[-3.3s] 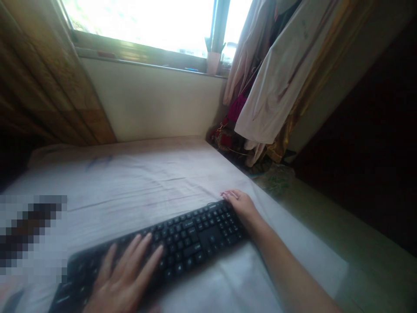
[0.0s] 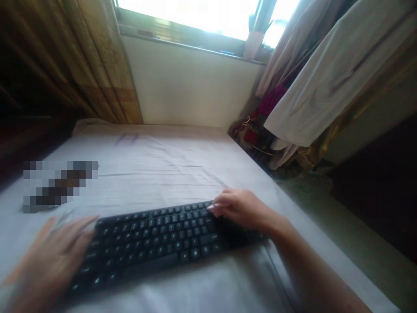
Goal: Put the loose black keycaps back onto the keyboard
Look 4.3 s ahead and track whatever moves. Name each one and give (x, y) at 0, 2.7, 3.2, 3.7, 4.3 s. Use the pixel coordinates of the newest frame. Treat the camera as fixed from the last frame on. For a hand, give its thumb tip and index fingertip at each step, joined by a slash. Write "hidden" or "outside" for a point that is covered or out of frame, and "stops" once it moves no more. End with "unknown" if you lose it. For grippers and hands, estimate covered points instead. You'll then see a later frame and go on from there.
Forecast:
black keyboard: (173, 242) (179, 235) stops
small white wipe: (212, 209) (229, 202) (237, 193) hidden hidden
right hand: (214, 207)/(215, 211) (232, 199)/(229, 203) (241, 192)/(237, 196) (222, 197)/(219, 200) (205, 202)/(201, 204)

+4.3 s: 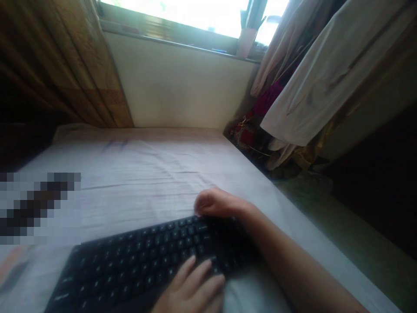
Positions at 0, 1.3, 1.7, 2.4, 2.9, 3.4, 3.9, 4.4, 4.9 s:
small white wipe: hidden hidden hidden (129, 235) (111, 237) (93, 243) (76, 248) (98, 241) (120, 234)
left hand: (221, 300)/(225, 296) (47, 277)/(63, 262) (38, 283)/(57, 268) (37, 283)/(57, 269) (38, 282)/(59, 269) (36, 283)/(58, 270) (36, 283)/(58, 271) (43, 281)/(61, 268) (46, 280)/(62, 267)
right hand: (202, 214)/(197, 217) (170, 224)/(165, 227) (151, 229)/(147, 231) (132, 235)/(128, 235) (115, 239)/(110, 241) (95, 246)/(93, 244) (81, 249)/(78, 249) (97, 246)/(97, 244) (118, 240)/(120, 237)

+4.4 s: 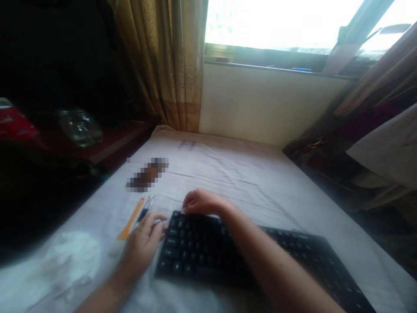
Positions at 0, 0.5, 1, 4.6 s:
small white wipe: (184, 211) (198, 212) (214, 216) hidden
left hand: (162, 222)/(165, 219) (163, 222)/(165, 219) (165, 222)/(165, 219) (164, 245)/(162, 252)
right hand: (184, 214)/(182, 213) (198, 216)/(196, 214) (215, 219)/(215, 217) (275, 216)/(274, 222)

